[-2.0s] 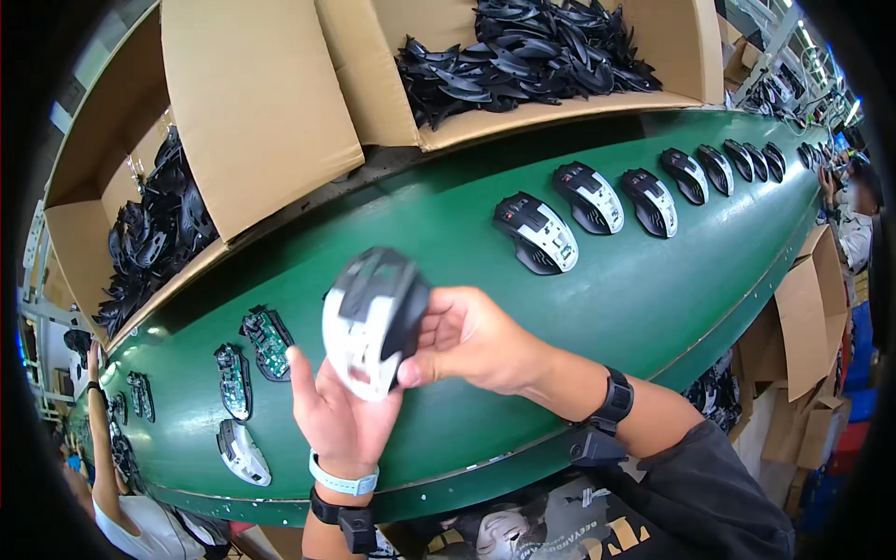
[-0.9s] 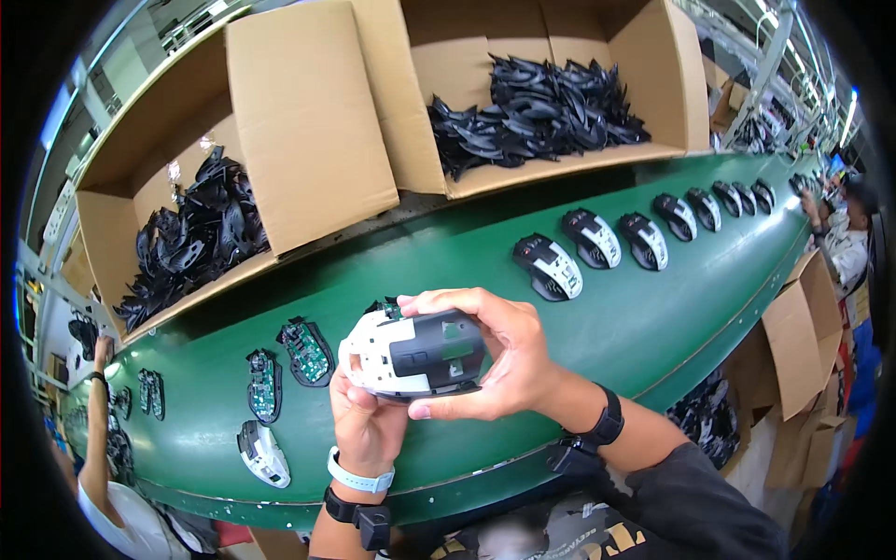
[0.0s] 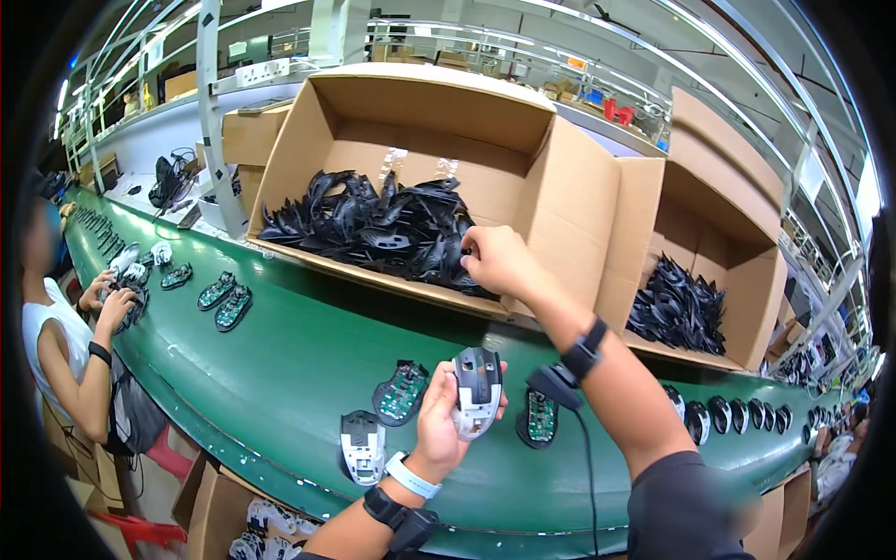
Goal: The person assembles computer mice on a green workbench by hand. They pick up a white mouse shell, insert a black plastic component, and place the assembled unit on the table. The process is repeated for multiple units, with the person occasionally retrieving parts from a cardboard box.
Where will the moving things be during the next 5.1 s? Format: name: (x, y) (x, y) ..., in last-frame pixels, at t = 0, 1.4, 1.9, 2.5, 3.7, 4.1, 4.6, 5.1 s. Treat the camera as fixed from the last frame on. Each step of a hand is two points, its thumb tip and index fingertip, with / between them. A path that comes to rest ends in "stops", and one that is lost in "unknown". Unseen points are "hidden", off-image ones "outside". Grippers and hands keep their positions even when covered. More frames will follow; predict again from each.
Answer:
white and black mouse shell: (477, 392) (489, 404) (477, 413) (500, 422) (573, 401) (571, 403) (573, 403) (578, 405)
mouse base with green circuit board: (539, 416) (539, 416) (539, 416) (539, 416) (570, 412) (569, 414) (571, 413) (579, 416)
black plastic side panel: hidden (508, 408) (485, 414) (496, 434) hidden hidden hidden hidden
left hand: (444, 370)/(476, 363) (507, 417)/(466, 358) (490, 411)/(466, 375) (490, 436)/(483, 398) (486, 401)/(488, 405) (487, 408)/(486, 410) (480, 405)/(480, 407) (479, 405)/(477, 407)
right hand: (462, 263)/(468, 244) (528, 426)/(526, 406) (494, 436)/(504, 400) (494, 452)/(506, 405) (575, 412)/(566, 390) (568, 415)/(561, 389) (572, 410)/(565, 389) (575, 410)/(571, 389)

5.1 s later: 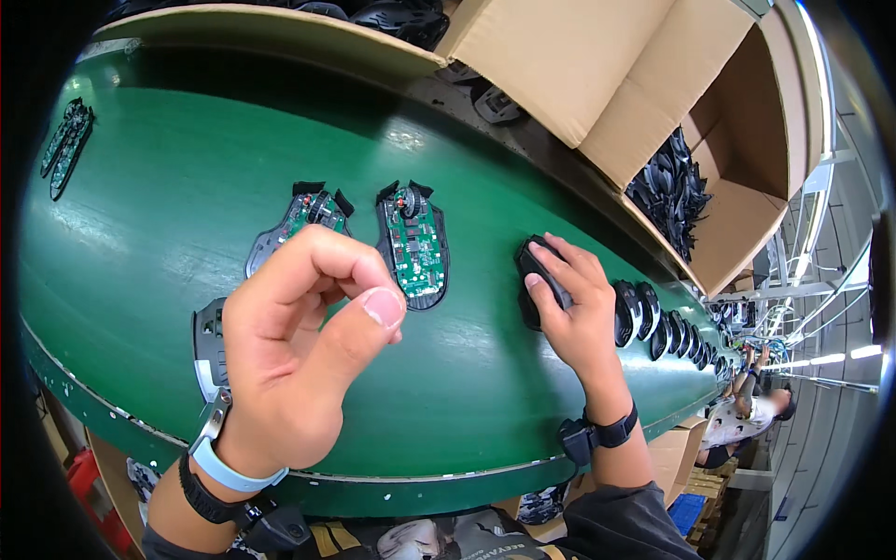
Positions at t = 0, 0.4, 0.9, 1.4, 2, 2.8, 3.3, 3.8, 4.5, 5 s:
white and black mouse shell: (543, 277) (535, 274) (542, 271) (556, 279) (612, 291) (603, 276) (636, 303) (638, 309) (640, 316) (640, 316)
white and black mouse shell: hidden hidden hidden hidden hidden hidden outside (566, 350) (574, 355) (582, 353)
black plastic side panel: hidden hidden hidden hidden hidden hidden hidden (627, 158) (600, 359) (590, 377)
left hand: (378, 294)/(373, 296) (375, 305)/(369, 310) (377, 309)/(371, 314) (403, 325)/(398, 321) (120, 512)/(122, 508) (200, 454)/(183, 441) outside (573, 396)/(576, 319) (546, 357)/(572, 326) (557, 364)/(584, 351)
right hand: (536, 282)/(537, 248) (521, 288)/(527, 246) (532, 289)/(534, 249) (528, 293)/(579, 251) (607, 289)/(621, 266) (601, 274)/(609, 254) (622, 293)/(639, 278) (621, 175)/(624, 158) (579, 386)/(609, 328) (565, 409)/(612, 345)

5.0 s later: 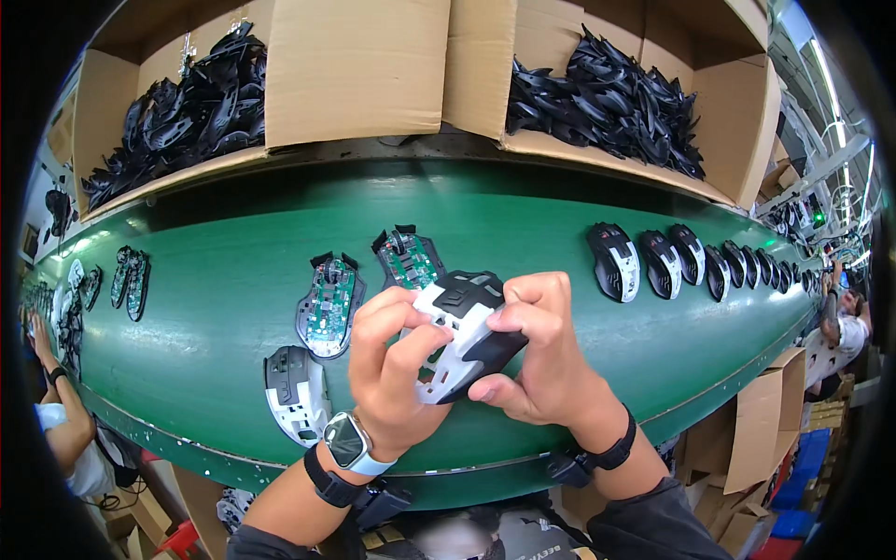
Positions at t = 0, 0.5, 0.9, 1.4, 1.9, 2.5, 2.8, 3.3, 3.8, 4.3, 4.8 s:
white and black mouse shell: (462, 333) (491, 316) (505, 324) (384, 478) (191, 260) (197, 275) (191, 307) (229, 305) (241, 305) (271, 323) (437, 270)
mouse base with green circuit board: (410, 263) (410, 263) (410, 263) (410, 263) (410, 263) (410, 263) (410, 263) (410, 263) (410, 263) (410, 263) (451, 280)
black plastic side panel: (484, 358) (514, 346) (499, 371) hidden hidden hidden hidden hidden hidden hidden hidden
black plastic side panel: hidden hidden hidden hidden (225, 111) (177, 126) (267, 287) (283, 304) (267, 314) hidden hidden
left hand: (467, 350)/(440, 330) (478, 347)/(401, 279) (431, 373)/(456, 307) (294, 366)/(435, 366) (193, 253)/(222, 244) (215, 265)/(194, 231) (246, 310)/(229, 218) (272, 294)/(240, 242) (240, 302)/(240, 263) (262, 307)/(272, 245) (226, 274)/(241, 252)
right hand: (458, 398)/(491, 315) (468, 387)/(518, 249) (479, 389)/(533, 261) (440, 524)/(340, 435) (220, 124)/(222, 100) (178, 131)/(191, 94) (278, 295)/(274, 253) (293, 306)/(295, 260) (254, 335)/(273, 283) (285, 340)/(270, 278) (457, 277)/(451, 238)

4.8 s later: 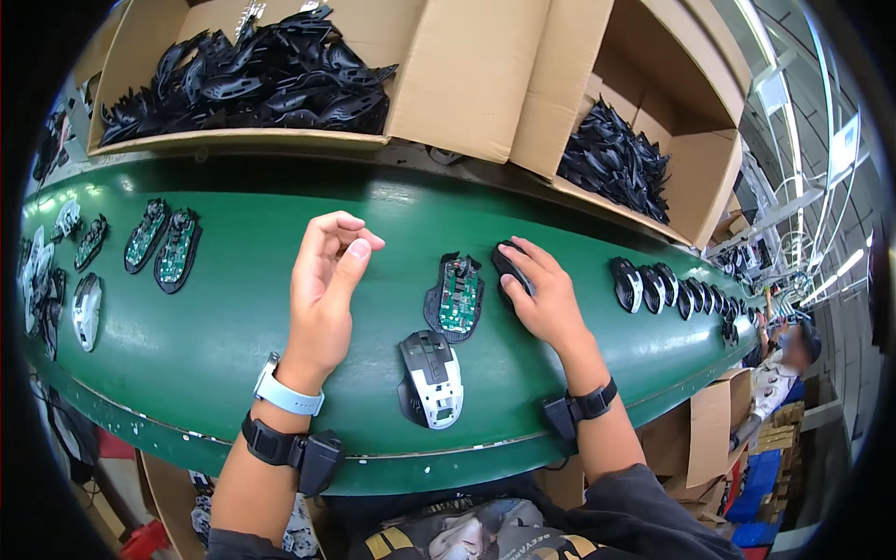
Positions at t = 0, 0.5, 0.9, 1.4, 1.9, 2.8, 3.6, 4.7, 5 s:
white and black mouse shell: (512, 270) (523, 268) (623, 268) (628, 274) (647, 287) stops
white and black mouse shell: hidden hidden hidden hidden (264, 502) (455, 275) (449, 296) (498, 271) (503, 279)
black plastic side panel: hidden hidden hidden hidden hidden (594, 167) (500, 331) (501, 307) hidden
left hand: (359, 242)/(367, 225) (386, 244)/(384, 243) (171, 543)/(192, 538) (274, 436)/(274, 445) (261, 499)/(249, 503) (453, 284)/(438, 235) (426, 265)/(468, 238) (460, 293)/(463, 266) (464, 299)/(467, 257)
right hand: (509, 280)/(506, 249) (513, 271)/(513, 243) (615, 265)/(618, 248) (624, 273)/(637, 256) (555, 261)/(559, 257) (595, 164)/(593, 161) (492, 345)/(506, 315) (490, 317)/(527, 238) (498, 326)/(529, 244)

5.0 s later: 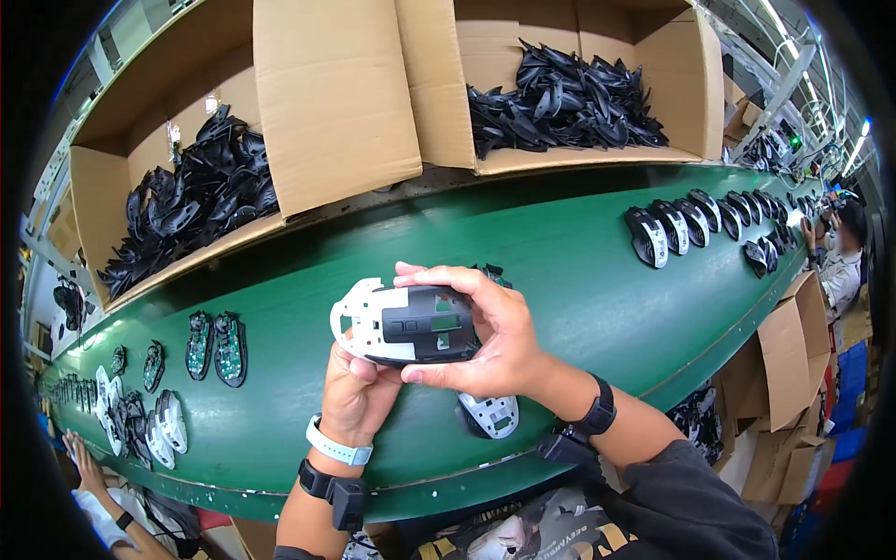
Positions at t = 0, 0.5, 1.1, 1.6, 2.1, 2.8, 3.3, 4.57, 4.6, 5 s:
white and black mouse shell: (406, 323) (354, 345) (297, 294) (304, 310) (331, 322) (344, 314) (362, 318) (442, 313) (461, 309) (553, 287)
black plastic side panel: hidden hidden (247, 169) (320, 279) (352, 294) (352, 303) (366, 323) hidden hidden hidden
left hand: (358, 363)/(383, 303) (314, 303)/(387, 306) (273, 297)/(297, 277) (305, 302)/(263, 276) (345, 303)/(303, 286) (345, 306)/(309, 282) (357, 326)/(338, 294) (313, 317)/(321, 285) (312, 311)/(322, 285) (326, 312)/(325, 311)
right hand: (409, 377)/(412, 279) (393, 371)/(310, 308) (254, 177)/(249, 170) (332, 301)/(326, 274) (373, 314)/(370, 299) (372, 321)/(365, 271) (367, 348)/(362, 291) (439, 332)/(417, 296) (459, 321)/(439, 291) (556, 299)/(543, 266)

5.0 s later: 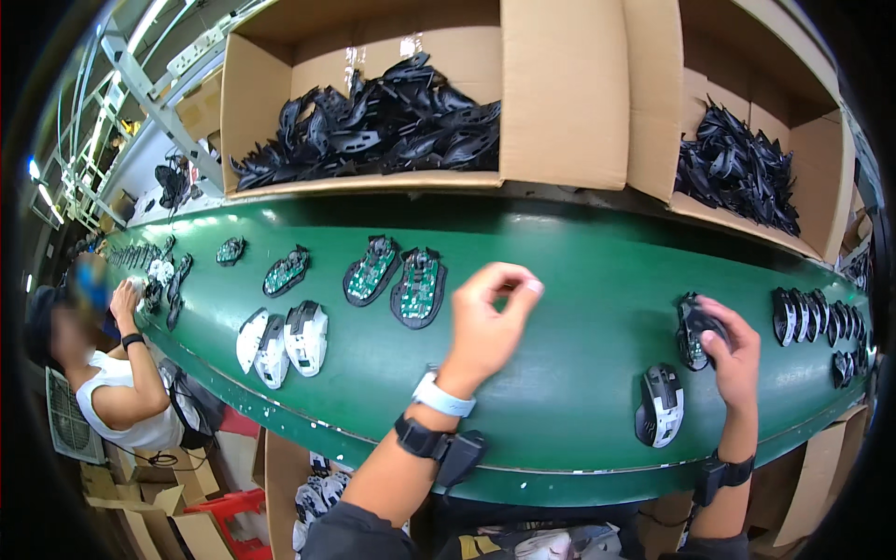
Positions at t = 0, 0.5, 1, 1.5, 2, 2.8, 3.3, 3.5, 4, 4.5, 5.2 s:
white and black mouse shell: (707, 328) (746, 333) (752, 339) (758, 333) (730, 324) (697, 322) (745, 302) (748, 306) (781, 315) stops
white and black mouse shell: (659, 405) (659, 405) (659, 405) (659, 405) (659, 405) (659, 405) (659, 405) (659, 405) (657, 365) (525, 296) (567, 296)
mouse base with green circuit board: (693, 333) (693, 333) (693, 333) (693, 333) (693, 333) (691, 330) (737, 308) hidden hidden hidden hidden
black plastic side panel: hidden hidden hidden hidden hidden hidden hidden hidden hidden (678, 173) (627, 302)
left hand: (534, 284)/(532, 283) (409, 213)/(401, 191) (545, 226)/(537, 208) (584, 197)/(578, 177) (564, 339)/(566, 333) (559, 337)/(556, 333) (555, 332)/(550, 328) (561, 340)/(558, 338) (563, 348)/(561, 309) (514, 300)/(516, 260) (562, 309)/(572, 290)
right hand: (706, 337)/(705, 307) (729, 342)/(741, 316) (738, 342)/(747, 320) (736, 338)/(746, 316) (714, 317)/(720, 293) (690, 326)/(695, 299) (739, 294)/(747, 275) (741, 301)/(757, 278) (630, 384)/(684, 337) (673, 186)/(683, 177) (647, 318)/(645, 299)

